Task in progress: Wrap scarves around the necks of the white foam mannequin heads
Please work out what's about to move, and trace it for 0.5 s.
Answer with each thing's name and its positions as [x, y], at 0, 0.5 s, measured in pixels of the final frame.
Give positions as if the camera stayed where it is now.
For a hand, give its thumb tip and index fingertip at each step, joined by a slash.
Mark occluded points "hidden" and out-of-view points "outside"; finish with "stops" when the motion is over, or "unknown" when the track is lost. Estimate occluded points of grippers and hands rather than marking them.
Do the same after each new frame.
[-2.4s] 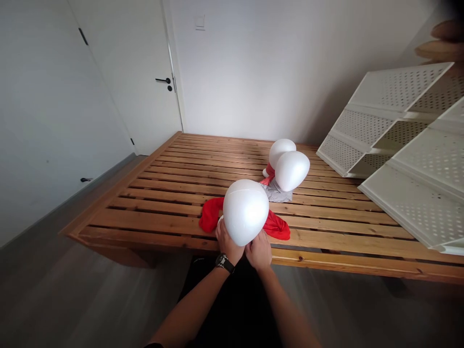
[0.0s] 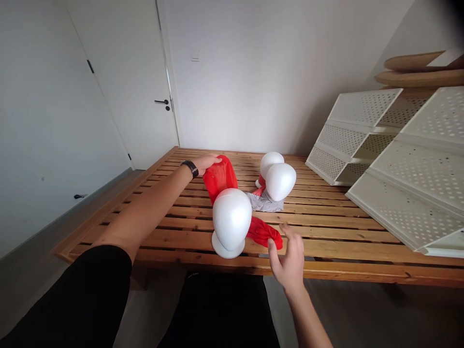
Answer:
red scarf: [223, 180] [261, 191]
left hand: [223, 161]/[225, 162] [269, 141]/[263, 143]
right hand: [271, 241]/[278, 226] [261, 150]/[270, 137]

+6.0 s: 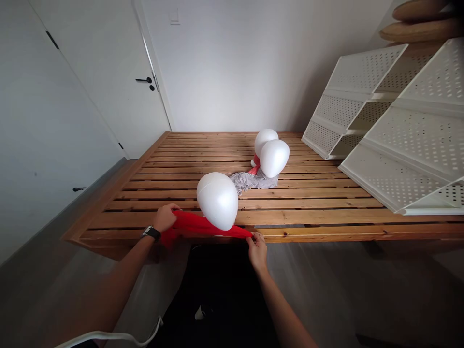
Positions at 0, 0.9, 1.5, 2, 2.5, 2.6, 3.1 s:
white foam mannequin head: [218, 200] [218, 200] [215, 204] [221, 207] [234, 206] [239, 206] [288, 181]
red scarf: [199, 225] [222, 246] [246, 268] [204, 249] [224, 236] [229, 236] [240, 208]
right hand: [249, 235]/[246, 236] [226, 234]/[239, 213] [209, 215]/[219, 185] [222, 245]/[232, 218] [227, 228]/[245, 213] [232, 228]/[249, 214] [272, 198]/[285, 192]

